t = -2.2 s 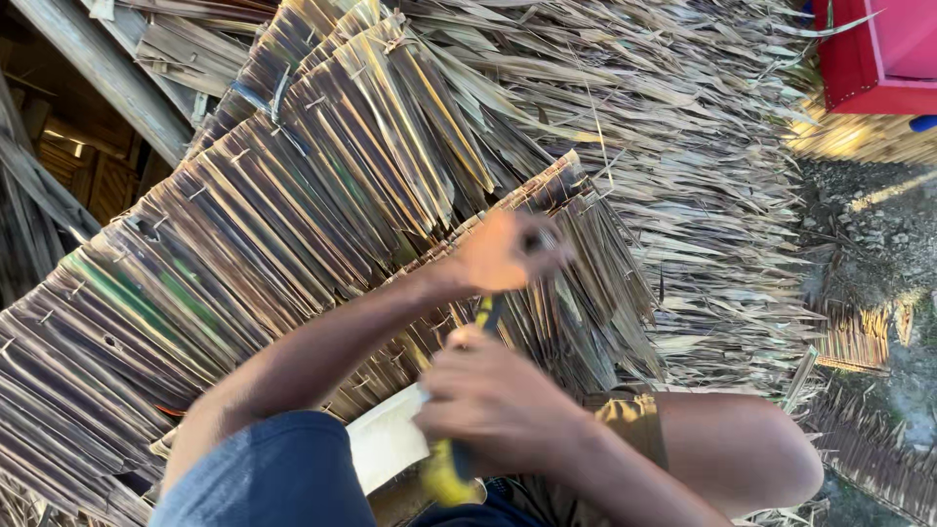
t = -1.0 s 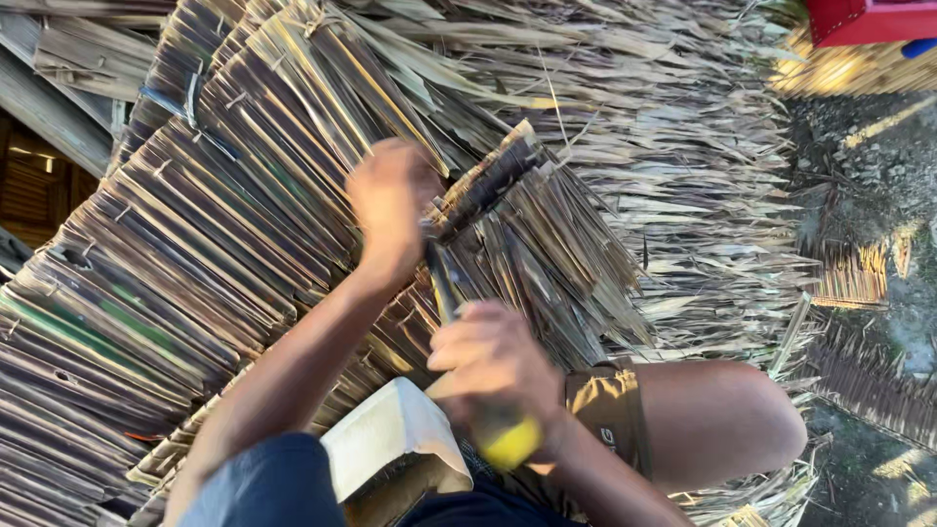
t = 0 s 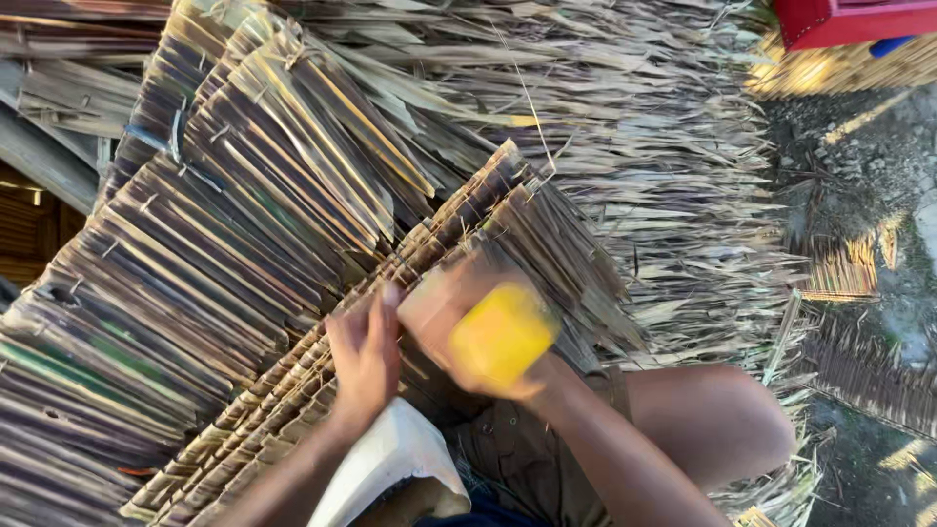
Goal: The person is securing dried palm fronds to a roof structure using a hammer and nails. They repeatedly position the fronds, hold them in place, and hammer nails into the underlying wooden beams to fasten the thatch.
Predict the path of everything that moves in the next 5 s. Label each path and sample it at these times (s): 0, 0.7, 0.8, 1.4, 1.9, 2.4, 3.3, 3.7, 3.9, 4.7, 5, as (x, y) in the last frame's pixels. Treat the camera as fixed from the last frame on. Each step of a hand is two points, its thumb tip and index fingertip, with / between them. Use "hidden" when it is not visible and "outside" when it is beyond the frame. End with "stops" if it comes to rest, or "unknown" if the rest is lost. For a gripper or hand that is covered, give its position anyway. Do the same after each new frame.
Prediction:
yellow and black claw hammer: (483, 329) (525, 272) (516, 255) (487, 250) (483, 280) (462, 291) (600, 319) (633, 309) (657, 311) (579, 300) (556, 306)
left hand: (393, 274)/(416, 296) (430, 284)/(427, 286) (428, 271)/(416, 282) (373, 267)/(390, 244) (375, 205)/(368, 226) (435, 298)/(402, 215) (621, 333)/(634, 307) (533, 354)/(522, 324) (547, 254)/(550, 283) (419, 492)/(422, 481) (401, 472)/(400, 460)
right hand: (418, 322)/(440, 321) (485, 255)/(490, 248) (465, 268)/(466, 253) (448, 242)/(456, 233) (450, 278)/(451, 250) (444, 290)/(456, 280) (651, 315)/(681, 233) (613, 326)/(630, 333) (630, 309)/(641, 321) (568, 326)/(566, 311) (547, 331)/(542, 316)

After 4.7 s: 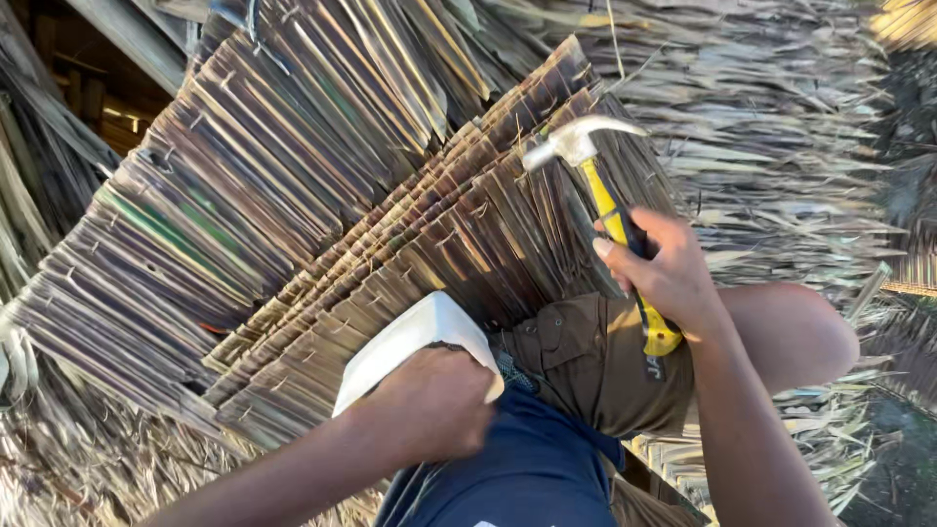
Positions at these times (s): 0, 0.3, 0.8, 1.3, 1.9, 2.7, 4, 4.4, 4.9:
yellow and black claw hammer: (613, 222) (590, 228) (573, 226) (609, 241) outside outside outside outside outside
green-tipped palm thatch panel: (461, 271) (461, 271) (461, 271) (492, 294) (680, 265) outside outside outside outside
left hand: (460, 404)/(462, 395) (443, 391)/(443, 381) (455, 285)/(455, 284) (454, 278)/(453, 272) (792, 260)/(798, 266) outside outside outside outside
right hand: (601, 248)/(601, 235) (579, 253)/(575, 240) (562, 251)/(557, 237) (597, 260)/(591, 249) outside outside outside outside outside

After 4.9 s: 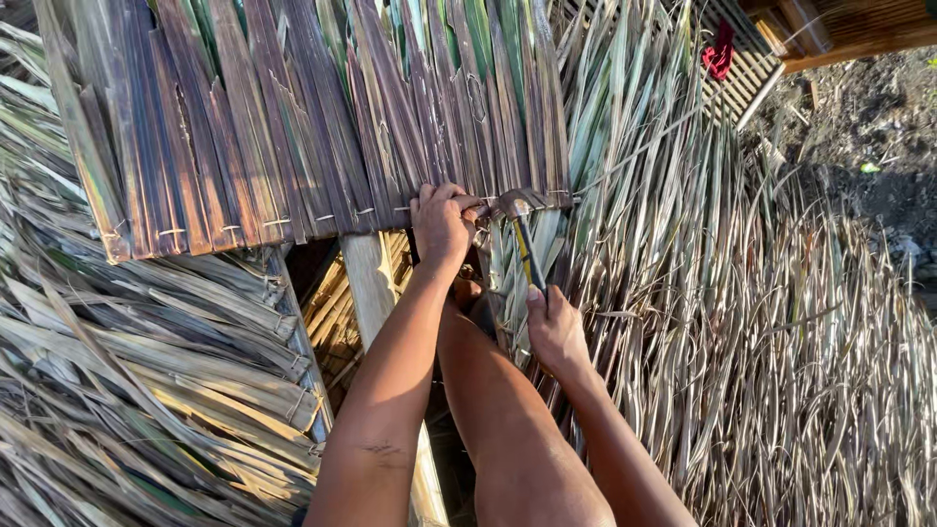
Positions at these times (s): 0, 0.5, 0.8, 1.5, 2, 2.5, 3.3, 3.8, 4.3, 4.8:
yellow and black claw hammer: (530, 263) (520, 248) (514, 253) (523, 252) (534, 265) (548, 230) (521, 262) outside outside outside
green-tipped palm thatch panel: (322, 110) (317, 109) (322, 108) (322, 106) (328, 121) (316, 118) (332, 85) (268, 195) stops
left hand: (471, 211)/(476, 204) (470, 205)/(473, 204) (472, 208)/(470, 208) (450, 205)/(429, 223) (457, 209)/(443, 218) (455, 205)/(447, 218) (434, 216)/(435, 215) outside outside outside
right hand: (535, 283)/(541, 308) (527, 278)/(532, 302) (527, 280)/(534, 289) (526, 277)/(534, 295) (525, 280)/(527, 298) (555, 270)/(547, 280) (527, 268)/(536, 282) outside outside outside

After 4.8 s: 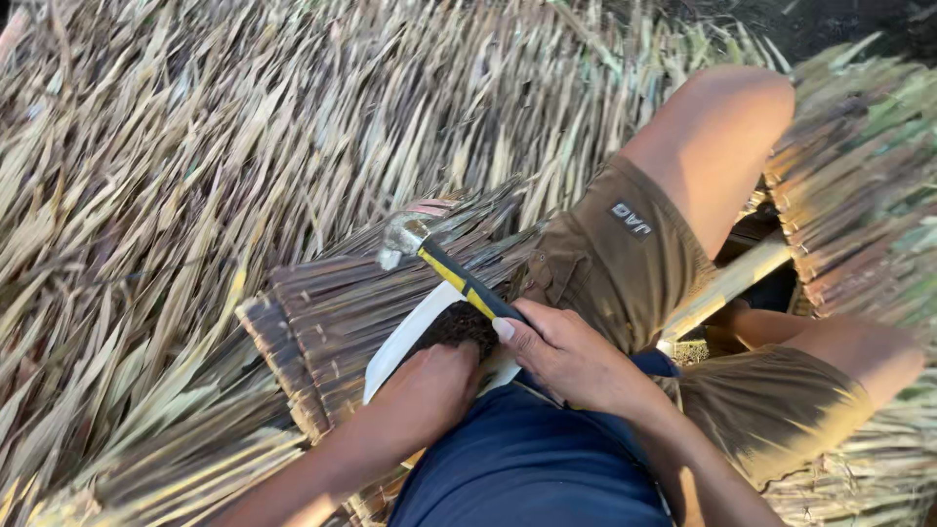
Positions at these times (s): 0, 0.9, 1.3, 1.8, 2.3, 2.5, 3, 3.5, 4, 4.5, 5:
yellow and black claw hammer: (471, 290) (775, 281) (725, 259) (721, 259) (725, 245) (730, 247) (713, 256) (708, 262) (707, 263) (719, 241) (772, 245)
left hand: (467, 373)/(461, 372) (691, 209)/(695, 208) (687, 215)/(694, 216) (683, 226)/(684, 226) (678, 227)/(683, 229) (679, 227)/(684, 227) (681, 212)/(686, 210) (646, 209)/(641, 203) (669, 196)/(648, 182) (684, 248)/(683, 196) (673, 251)/(675, 201)
right hand: (501, 322)/(522, 350) (772, 293)/(755, 309) (721, 268)/(718, 283) (719, 268)/(719, 285) (722, 251)/(721, 268) (724, 254)/(721, 272) (709, 263)/(703, 280) (704, 268)/(698, 288) (703, 267)/(698, 286) (718, 254)/(710, 273) (740, 242)/(730, 245)

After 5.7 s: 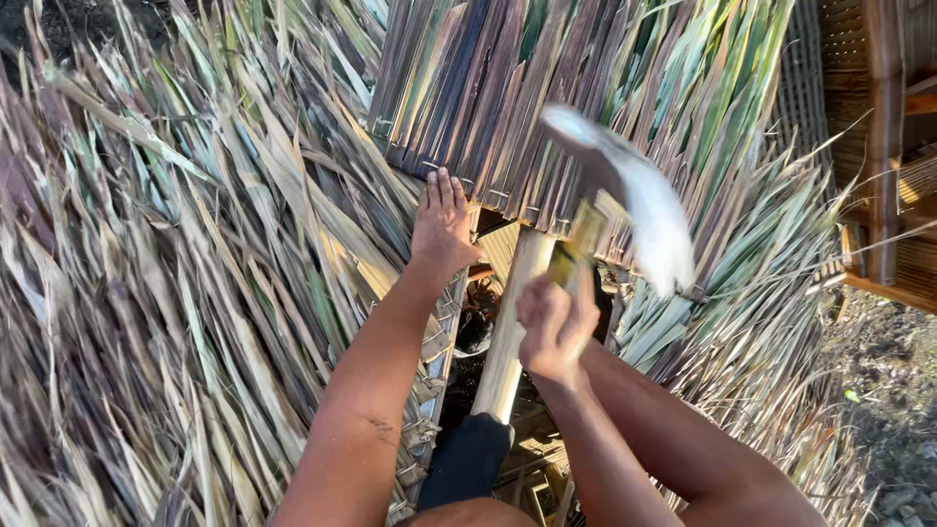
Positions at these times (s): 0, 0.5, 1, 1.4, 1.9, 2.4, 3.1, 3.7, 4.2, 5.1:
yellow and black claw hammer: (583, 242) (539, 250) (537, 233) (587, 223) (480, 276) hidden outside outside hidden hidden
left hand: (484, 245)/(456, 170) (490, 244)/(461, 167) (486, 238)/(460, 166) (476, 230)/(472, 196) (465, 219)/(462, 193) outside outside outside outside outside
right hand: (528, 269)/(525, 260) (523, 261)/(528, 271) (539, 256)/(531, 266) (574, 264)/(596, 269) (497, 340)/(494, 326) unknown

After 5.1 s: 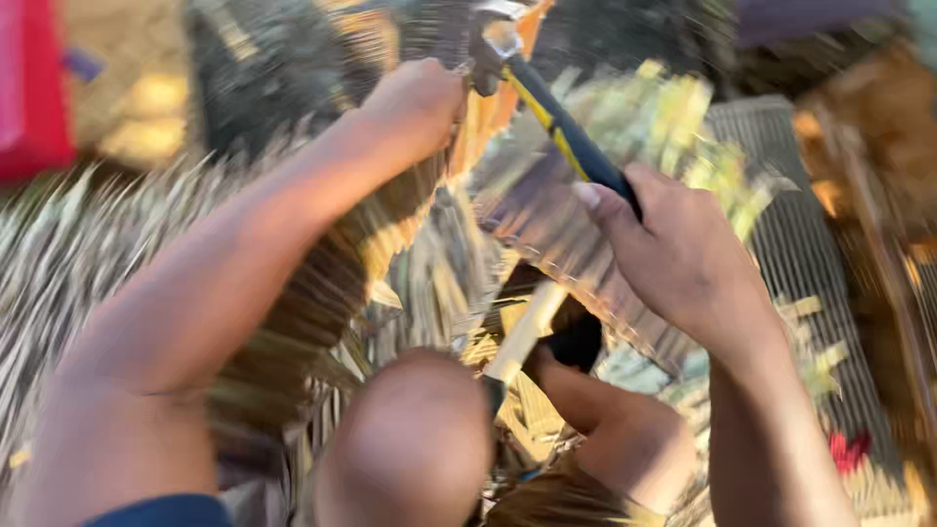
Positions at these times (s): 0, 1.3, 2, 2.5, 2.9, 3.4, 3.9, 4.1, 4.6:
yellow and black claw hammer: (571, 139) (732, 339) (695, 349) (697, 351) (697, 342) (699, 351) (709, 348) (700, 336) (690, 344)
brown palm thatch panel: (344, 293) (610, 191) (609, 187) (615, 223) (610, 219) (610, 224) (608, 223) (610, 219) (612, 213)
left hand: (444, 129)/(447, 129) (619, 246)/(620, 244) (622, 255)/(622, 253) (614, 288)/(615, 287) (650, 295)/(655, 299) (662, 308)/(666, 305) (657, 313)/(659, 313) (660, 312)/(663, 311) (651, 308)/(653, 306)
right hand: (584, 199)/(615, 228) (723, 342)/(707, 359) (698, 363)/(693, 384) (697, 358)/(691, 382) (696, 355)/(691, 380) (699, 362)/(696, 387) (708, 357)/(698, 378) (702, 353)/(696, 376) (689, 358)/(683, 380)

